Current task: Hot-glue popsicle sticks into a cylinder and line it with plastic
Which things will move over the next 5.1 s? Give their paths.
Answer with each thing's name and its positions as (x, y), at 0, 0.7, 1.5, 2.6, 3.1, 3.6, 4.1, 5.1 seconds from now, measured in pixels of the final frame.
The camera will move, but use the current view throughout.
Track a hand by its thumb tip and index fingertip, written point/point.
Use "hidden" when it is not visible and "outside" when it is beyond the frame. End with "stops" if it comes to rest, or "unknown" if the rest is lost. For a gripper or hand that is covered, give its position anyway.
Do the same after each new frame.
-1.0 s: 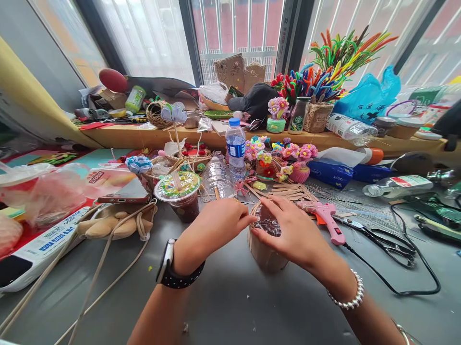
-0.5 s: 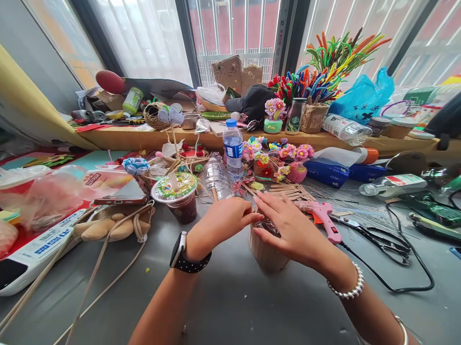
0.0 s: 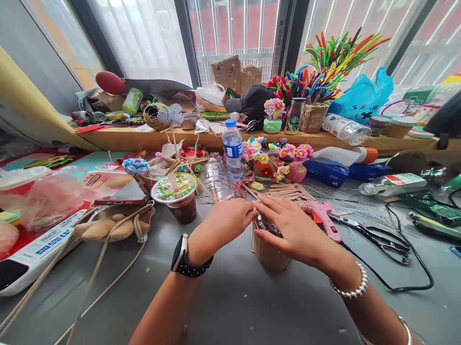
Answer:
popsicle-stick cylinder with clear plastic lining: (271, 241) (274, 238) (276, 236) (279, 235) (284, 231) (288, 227) (278, 235) (277, 234)
left hand: (255, 211)/(248, 220) (283, 261)/(267, 221) (272, 243)/(267, 208) (254, 224)/(261, 204) unknown
right hand: (257, 233)/(253, 204) (260, 217)/(265, 199) (271, 246)/(265, 202) (269, 258)/(260, 206) (213, 295)/(212, 251) (228, 305)/(230, 224) (261, 241)/(259, 199) (267, 242)/(262, 202)

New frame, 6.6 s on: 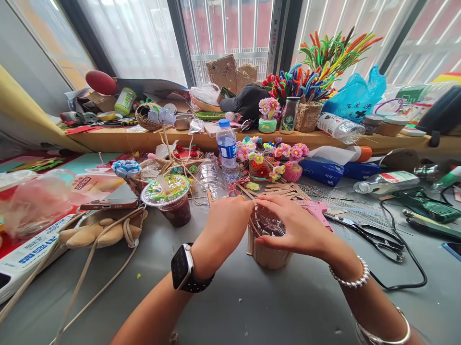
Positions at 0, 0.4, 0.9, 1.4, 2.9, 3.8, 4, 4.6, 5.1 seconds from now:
left hand: (251, 210)/(250, 213) (250, 212)/(246, 220) (250, 213)/(246, 218) (238, 213)/(236, 221) (231, 218)/(229, 225) (237, 225)/(238, 235) stops
right hand: (259, 241)/(255, 204) (255, 236)/(255, 202) (250, 228)/(258, 199) unknown

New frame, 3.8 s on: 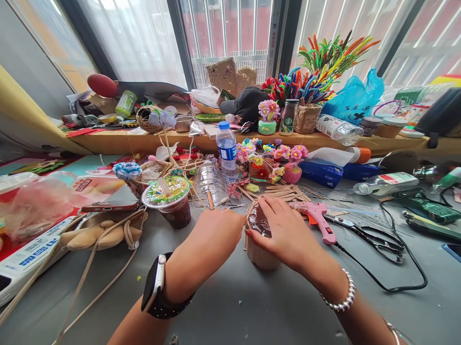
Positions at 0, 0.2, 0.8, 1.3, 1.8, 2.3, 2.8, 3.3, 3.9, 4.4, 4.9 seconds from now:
left hand: (237, 226)/(238, 236) (237, 227)/(237, 237) (237, 227)/(237, 239) (236, 227)/(237, 238) (236, 227)/(238, 237) (241, 224)/(238, 236) (246, 216)/(236, 226) (246, 207)/(242, 213) (277, 245)/(271, 198) (280, 255)/(279, 203) (288, 255)/(282, 199)

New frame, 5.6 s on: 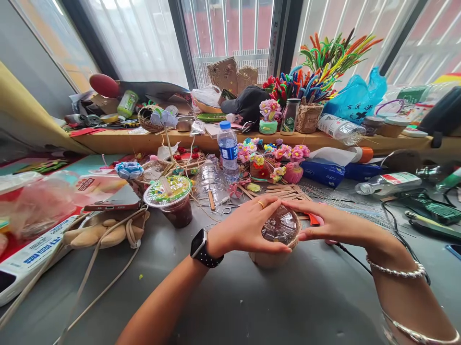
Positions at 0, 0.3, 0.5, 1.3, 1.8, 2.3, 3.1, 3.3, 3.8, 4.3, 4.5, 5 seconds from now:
left hand: (290, 255)/(287, 203) (290, 255)/(289, 204) (291, 255)/(289, 204) (249, 223)/(257, 201) (244, 212)/(249, 211) (243, 192)/(243, 197) (255, 198)/(258, 199) (254, 198)/(256, 202) (251, 197)/(252, 202) (255, 198)/(253, 204) (253, 198)/(253, 205) (251, 199)/(249, 205)
right hand: (297, 237)/(281, 203) (296, 233)/(280, 201) (295, 236)/(278, 202) (296, 238)/(279, 199) (269, 245)/(262, 196) (265, 244)/(259, 196) (263, 246)/(258, 200) (263, 246)/(257, 201) (263, 245)/(256, 203) (265, 246)/(263, 191) (269, 247)/(266, 188) (289, 238)/(277, 191)

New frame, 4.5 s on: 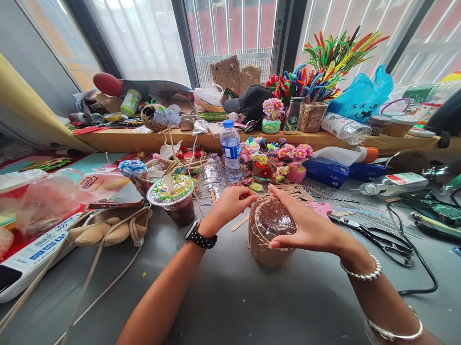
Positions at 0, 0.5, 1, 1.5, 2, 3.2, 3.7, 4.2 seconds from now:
left hand: (256, 197)/(256, 204) (254, 198)/(252, 204) (256, 196)/(253, 202) (254, 194)/(250, 201) (261, 202)/(256, 199) (260, 202)/(261, 198) (259, 203)/(261, 198) (275, 243)/(278, 198)
right hand: (272, 247)/(270, 187) (293, 238)/(281, 190) (293, 241)/(278, 194) (294, 241)/(278, 195) (294, 242)/(279, 197) (285, 244)/(272, 198) (284, 248)/(270, 199) (284, 250)/(268, 199)

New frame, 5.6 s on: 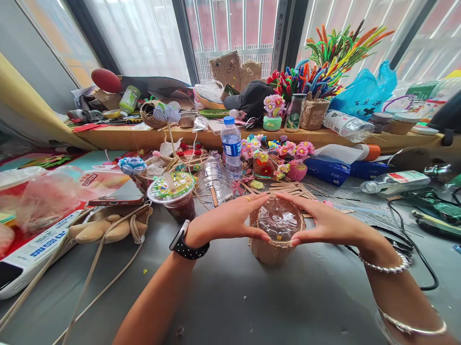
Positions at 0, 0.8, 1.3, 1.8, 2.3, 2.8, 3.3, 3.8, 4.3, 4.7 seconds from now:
left hand: (271, 241)/(274, 197) (274, 240)/(268, 196) (275, 240)/(267, 195) (276, 241)/(269, 197) (275, 239)/(266, 200) (274, 241)/(265, 196) (281, 234)/(284, 194) (281, 240)/(281, 196) (279, 244)/(278, 197) (276, 246)/(279, 196)
right hand: (292, 244)/(275, 194) (294, 240)/(279, 194) (293, 239)/(278, 197) (295, 243)/(279, 196) (297, 242)/(281, 196) (297, 242)/(282, 197) (292, 232)/(278, 193) (288, 235)/(273, 198) (290, 241)/(273, 199) (291, 242)/(273, 196)

